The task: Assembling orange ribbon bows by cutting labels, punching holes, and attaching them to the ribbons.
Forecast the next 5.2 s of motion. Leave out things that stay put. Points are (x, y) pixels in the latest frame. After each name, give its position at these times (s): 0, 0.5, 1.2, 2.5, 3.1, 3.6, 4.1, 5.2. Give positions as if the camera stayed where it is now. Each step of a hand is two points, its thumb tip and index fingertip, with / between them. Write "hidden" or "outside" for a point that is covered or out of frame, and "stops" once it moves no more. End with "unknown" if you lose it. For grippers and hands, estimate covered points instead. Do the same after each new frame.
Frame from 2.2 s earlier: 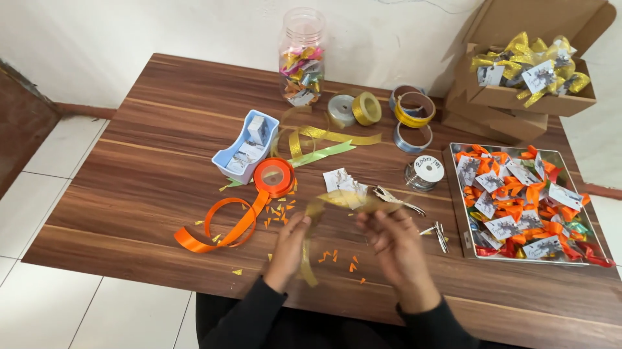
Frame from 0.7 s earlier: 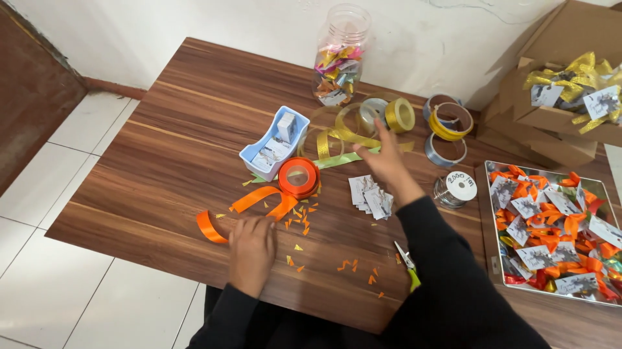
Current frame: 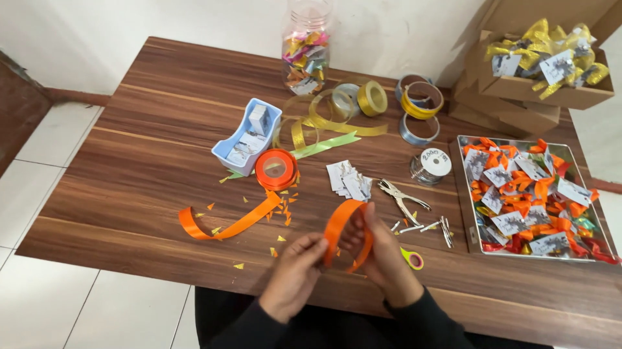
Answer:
orange ribbon strip: (345, 208) (358, 238) (366, 222) (345, 213) (344, 203) (341, 205) (339, 207) (358, 217)
left hand: (325, 243)/(326, 238) (352, 262)/(352, 268) (361, 262)/(350, 230) (361, 247)/(361, 241) (358, 233)/(359, 232) (354, 229)/(362, 242) (351, 229)/(352, 248) (357, 245)/(357, 240)
right hand: (371, 204)/(360, 229) (349, 230)/(344, 241) (354, 239)/(363, 230) (361, 235)/(375, 228) (365, 233)/(377, 221) (363, 231)/(377, 228) (361, 231)/(373, 226) (374, 250)/(373, 251)

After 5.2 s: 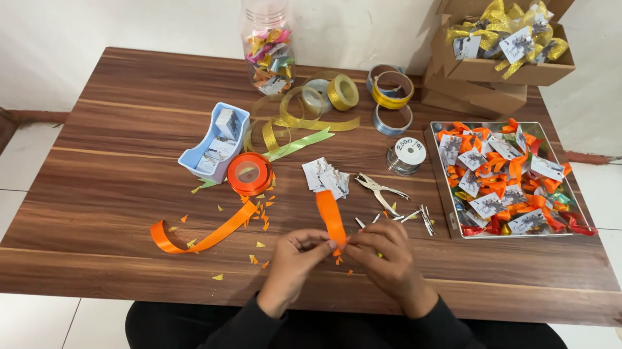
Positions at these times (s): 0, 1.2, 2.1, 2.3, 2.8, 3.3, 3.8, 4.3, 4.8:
orange ribbon strip: (330, 215) (344, 202) (350, 205) (347, 206) (343, 208) (313, 204) (308, 202) stops
yellow-green scissors: hidden hidden hidden hidden hidden (383, 249) (397, 259) (356, 274) (352, 272)
left hand: (336, 244)/(335, 238) (339, 231)/(344, 236) (343, 238)/(342, 230) (341, 238)/(341, 222) (341, 240)/(342, 233) (324, 229)/(321, 227) stops
right hand: (349, 248)/(349, 248) (346, 238)/(347, 228) (348, 236)/(348, 227) (348, 237)/(351, 224) (350, 237)/(350, 222) (391, 262)/(398, 251) (385, 271)/(396, 266) (353, 301)/(350, 282) (345, 297)/(346, 280)

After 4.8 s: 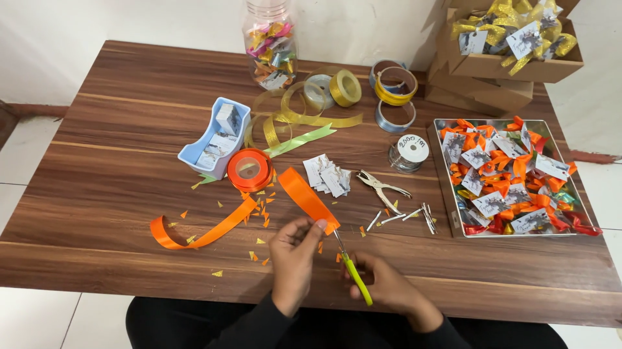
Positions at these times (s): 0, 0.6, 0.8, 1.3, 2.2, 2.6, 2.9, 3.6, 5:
orange ribbon strip: (308, 199) (311, 200) (312, 200) (313, 198) (324, 201) (328, 200) (331, 199) (335, 202) (331, 215)
yellow-green scissors: (352, 269) (350, 263) (351, 263) (353, 263) (359, 266) (360, 266) (360, 264) (359, 263) (389, 243)
left hand: (323, 224)/(322, 224) (326, 226)/(322, 226) (327, 227)/(324, 225) (327, 226)/(329, 226) (330, 228)/(332, 237) (332, 228)/(333, 233) (334, 228)/(333, 233) (338, 231)/(340, 233) (337, 244)/(339, 252)
right hand: (345, 294)/(345, 276) (342, 290)/(352, 275) (342, 289)/(354, 277) (342, 285)/(356, 276) (358, 291)/(359, 275) (357, 292)/(363, 276) (355, 290)/(364, 277) (356, 287)/(356, 274) (390, 260)/(408, 259)

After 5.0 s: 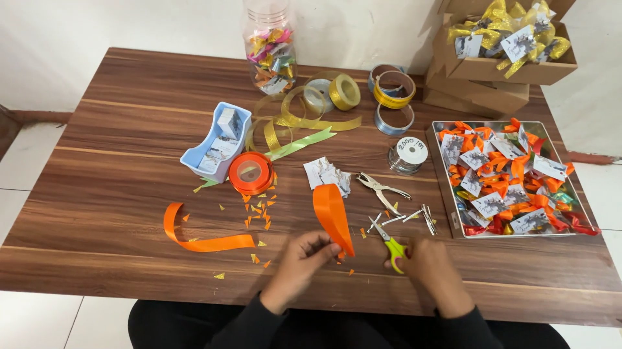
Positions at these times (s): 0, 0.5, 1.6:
yellow-green scissors: (391, 245) (392, 248) (405, 254)
left hand: (339, 246)/(341, 254) (345, 256)/(348, 263) (347, 258)/(336, 242)
right hand: (392, 262)/(410, 261) (379, 242)/(384, 251) (348, 231)/(351, 232)

